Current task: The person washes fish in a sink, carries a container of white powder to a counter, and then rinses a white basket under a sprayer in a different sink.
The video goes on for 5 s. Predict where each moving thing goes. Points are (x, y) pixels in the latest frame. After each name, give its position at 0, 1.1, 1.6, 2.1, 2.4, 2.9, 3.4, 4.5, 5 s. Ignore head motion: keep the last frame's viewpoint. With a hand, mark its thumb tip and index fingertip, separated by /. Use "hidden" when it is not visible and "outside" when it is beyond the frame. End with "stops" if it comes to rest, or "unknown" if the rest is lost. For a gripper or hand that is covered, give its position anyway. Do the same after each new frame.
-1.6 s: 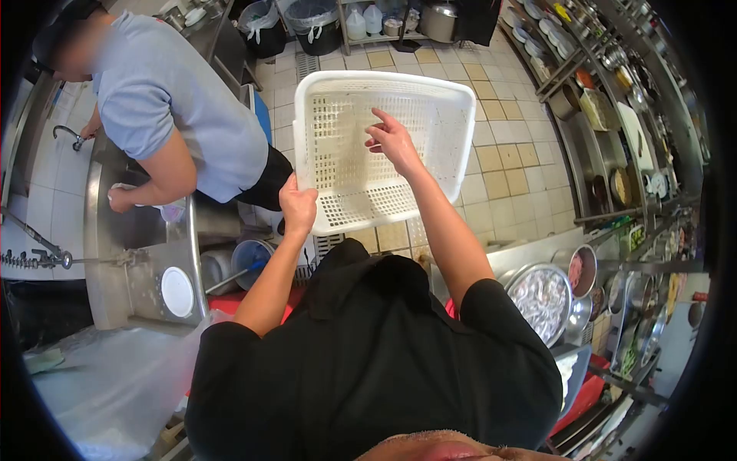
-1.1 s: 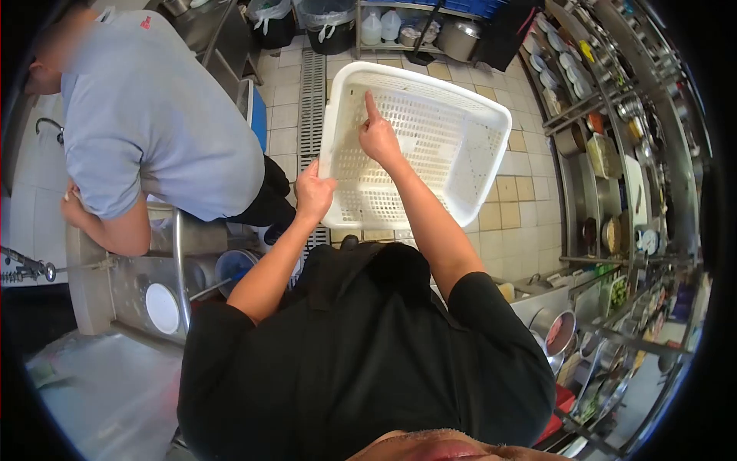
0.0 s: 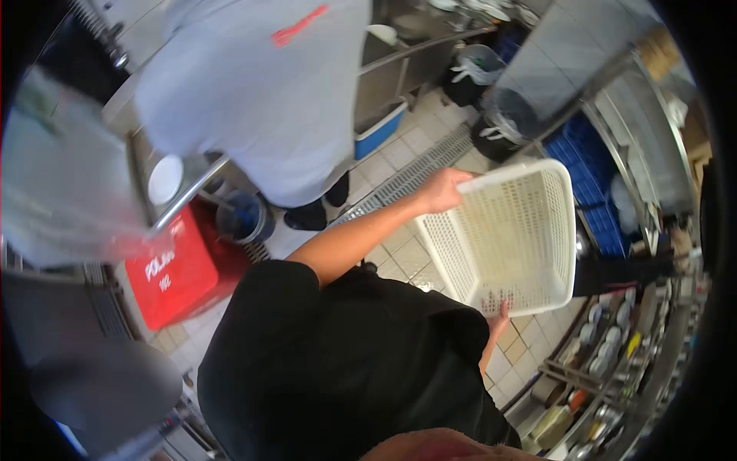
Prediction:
white perforated plastic basket: (504, 239) (510, 104) (467, 40) (412, 10) (389, 2) (376, 7) (365, 2) (401, 11) (399, 14)
metal sprayer head on hose: (113, 51) (113, 51) (113, 51) (113, 51) (113, 51) (113, 51) (127, 29) outside outside
left hand: (464, 198)/(479, 185) (450, 83)/(445, 78) (405, 31)/(403, 29) outside outside (120, 45)/(120, 54) (121, 24)/(118, 33) outside outside
right hand: (506, 302)/(508, 294) (533, 150)/(532, 146) (502, 70)/(501, 70) (450, 29)/(448, 31) (426, 19)/(422, 21) (411, 21)/(410, 24) (399, 13)/(398, 15) (430, 11)/(433, 13) (426, 13)/(429, 15)

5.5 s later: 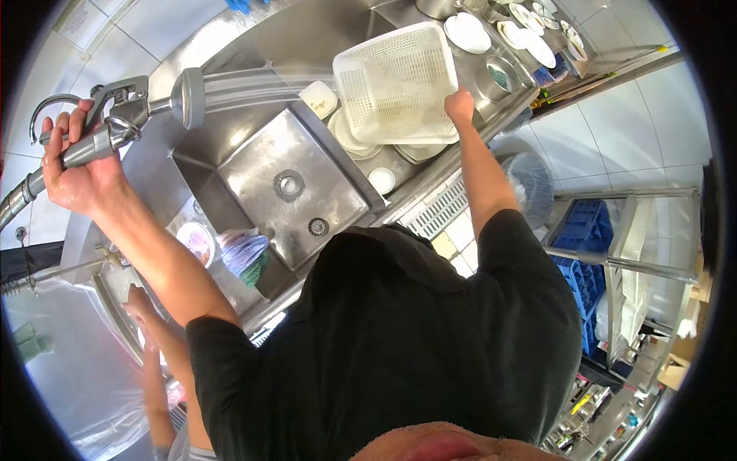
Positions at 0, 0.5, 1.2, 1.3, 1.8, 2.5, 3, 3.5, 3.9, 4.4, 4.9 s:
white perforated plastic basket: (397, 86) (403, 79) (412, 82) (415, 82) (421, 89) (403, 92) (397, 95) (396, 93) (402, 91) (399, 79) (411, 82)
metal sprayer head on hose: (127, 119) (130, 126) (118, 116) (113, 113) (116, 104) (114, 110) (117, 111) (135, 106) (144, 119) (148, 136) (133, 121)
left hand: (58, 137)/(53, 122) (68, 138)/(61, 126) (63, 136)/(51, 134) (61, 133)/(50, 133) (60, 128)/(49, 127) (61, 131)/(47, 132) (63, 131)/(51, 134) (57, 135)/(52, 129) (66, 141)/(59, 135) (74, 155)/(66, 147) (80, 140)/(69, 139)
right hand: (453, 98)/(457, 83) (456, 86)/(459, 69) (461, 94)/(467, 74) (463, 97)/(471, 78) (469, 108)/(478, 92) (458, 109)/(462, 100) (451, 121)/(452, 116) (453, 118)/(454, 111) (461, 110)/(461, 103) (460, 95)/(460, 78) (465, 98)/(467, 78)

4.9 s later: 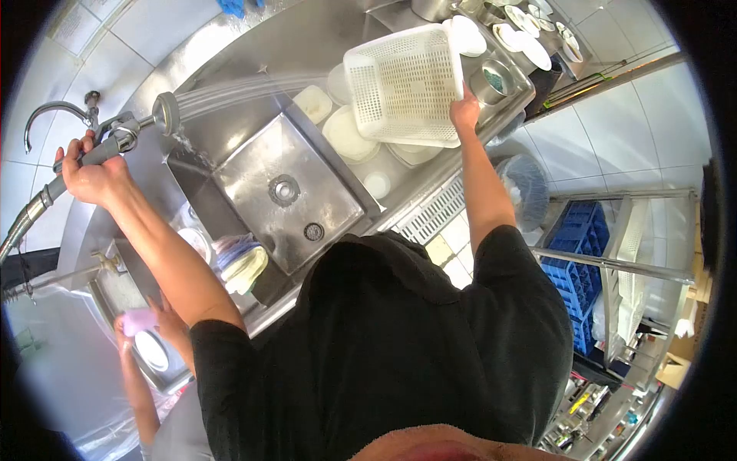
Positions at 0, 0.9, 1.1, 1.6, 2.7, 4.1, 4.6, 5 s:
white perforated plastic basket: (405, 86) (398, 100) (392, 101) (388, 105) (392, 96) (402, 88) (395, 99) (404, 102)
metal sprayer head on hose: (127, 131) (126, 109) (126, 110) (128, 118) (137, 138) (146, 153) (133, 136) (124, 158)
left hand: (75, 148)/(64, 148) (59, 139)/(50, 136) (57, 136)/(48, 136) (58, 143)/(52, 141) (76, 152)/(65, 149) (82, 165)/(72, 157) (75, 153)/(62, 149) (82, 165)/(79, 154)
right hand: (459, 102)/(462, 82) (449, 112)/(451, 97) (445, 115)/(449, 98) (442, 115)/(444, 101) (446, 110)/(449, 91) (452, 106)/(453, 84) (449, 115)/(452, 92) (457, 117)/(467, 107)

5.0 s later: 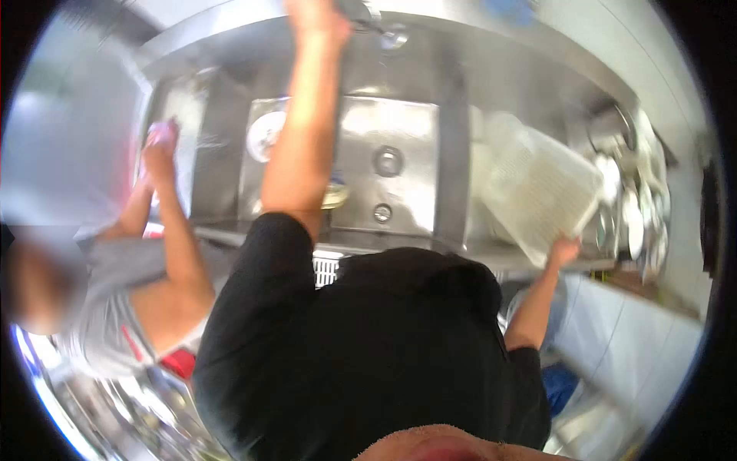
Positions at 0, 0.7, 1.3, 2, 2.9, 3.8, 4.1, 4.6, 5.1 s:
white perforated plastic basket: (541, 190) (529, 189) (524, 188) (526, 188) (523, 188) stops
metal sprayer head on hose: (359, 16) (213, 48) (128, 37) (130, 14) (103, 41) (107, 30) (109, 22) (98, 34) (94, 41)
left hand: outside (223, 37)/(212, 37) (141, 29)/(114, 25) outside/(134, 0) (97, 28)/(94, 31) (102, 10)/(102, 17) (97, 4)/(96, 13) (78, 14)/(81, 21) unknown
right hand: (564, 235)/(575, 234) (556, 240)/(568, 231) (547, 233)/(557, 225) (550, 233)/(564, 224) (547, 231)/(559, 223) (548, 226)/(557, 224) stops

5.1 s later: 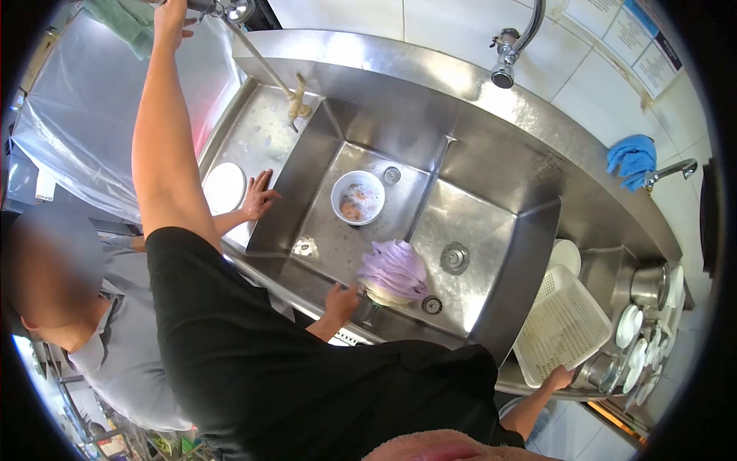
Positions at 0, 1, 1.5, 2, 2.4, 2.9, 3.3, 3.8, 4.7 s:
metal sprayer head on hose: (221, 7) (224, 13) (224, 12) (229, 28) (238, 37) (241, 0) outside (220, 3) (229, 15)
left hand: outside outside outside (200, 3)/(204, 11) (240, 40)/(221, 14) outside outside outside outside

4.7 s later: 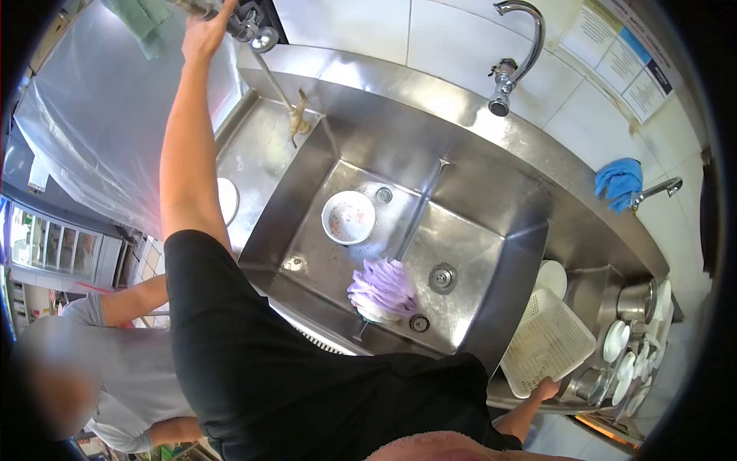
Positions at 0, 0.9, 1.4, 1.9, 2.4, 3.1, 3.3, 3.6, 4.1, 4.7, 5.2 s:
white perforated plastic basket: (546, 343) (547, 344) (547, 344) (546, 343) (547, 343) (546, 343) (546, 345) (564, 353) (581, 356) (602, 392) (528, 427)
metal sprayer head on hose: (244, 27) (260, 23) (272, 25) (268, 4) (260, 1) (253, 20) (254, 22) (262, 24) (335, 67) (335, 67) hidden
left hand: outside/(219, 6) (269, 20)/(249, 13) (285, 32)/(266, 16) outside outside outside/(240, 7) (239, 7)/(232, 11) (244, 40)/(226, 43) (384, 164)/(384, 153) (496, 345)/(496, 337) (566, 362)/(552, 363)
right hand: (550, 379)/(560, 373) (550, 380)/(560, 374) (550, 380)/(560, 374) (551, 378)/(560, 374) (552, 378)/(559, 374) (551, 379)/(560, 374) (553, 379)/(560, 377) (571, 401)/(584, 396) (573, 411)/(594, 401) (573, 445)/(584, 441) outside

